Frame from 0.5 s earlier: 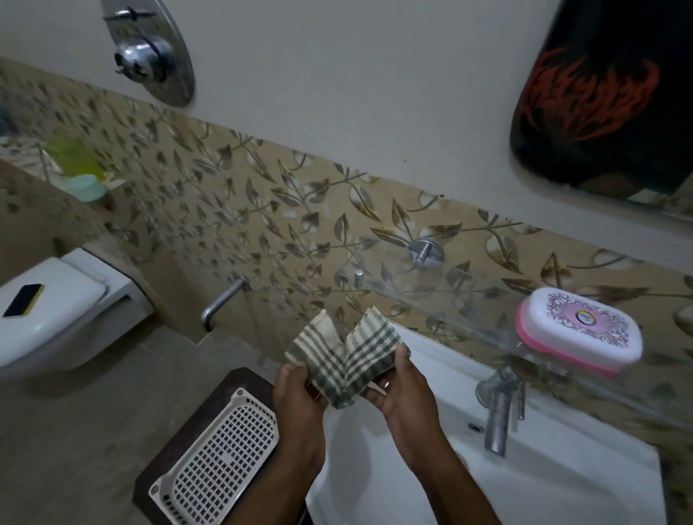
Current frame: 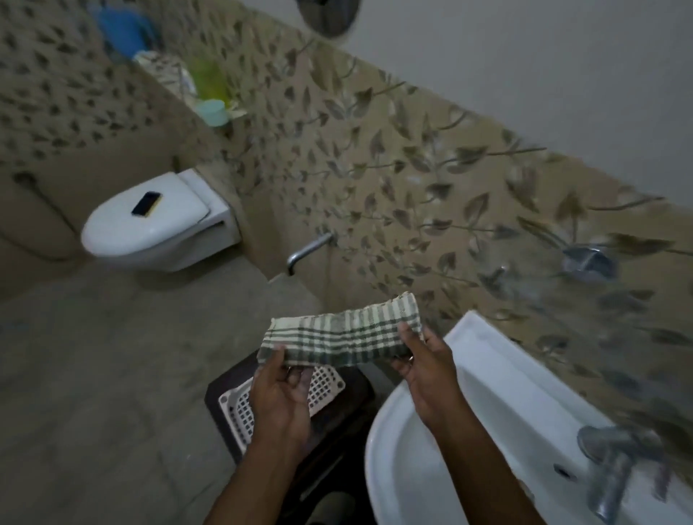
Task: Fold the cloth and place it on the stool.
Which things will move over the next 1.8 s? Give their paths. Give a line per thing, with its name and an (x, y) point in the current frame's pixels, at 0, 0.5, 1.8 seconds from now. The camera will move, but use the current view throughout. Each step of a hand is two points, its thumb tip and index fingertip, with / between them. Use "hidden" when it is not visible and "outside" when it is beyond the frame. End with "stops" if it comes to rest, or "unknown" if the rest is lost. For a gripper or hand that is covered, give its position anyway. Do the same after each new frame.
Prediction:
green and white checked cloth: (341, 334) (274, 364) (289, 377)
left hand: (287, 347)/(288, 339) (236, 391)/(237, 386) (258, 379)/(259, 382)
right hand: (398, 326)/(394, 318) (312, 339)/(306, 338) (318, 355)/(328, 359)

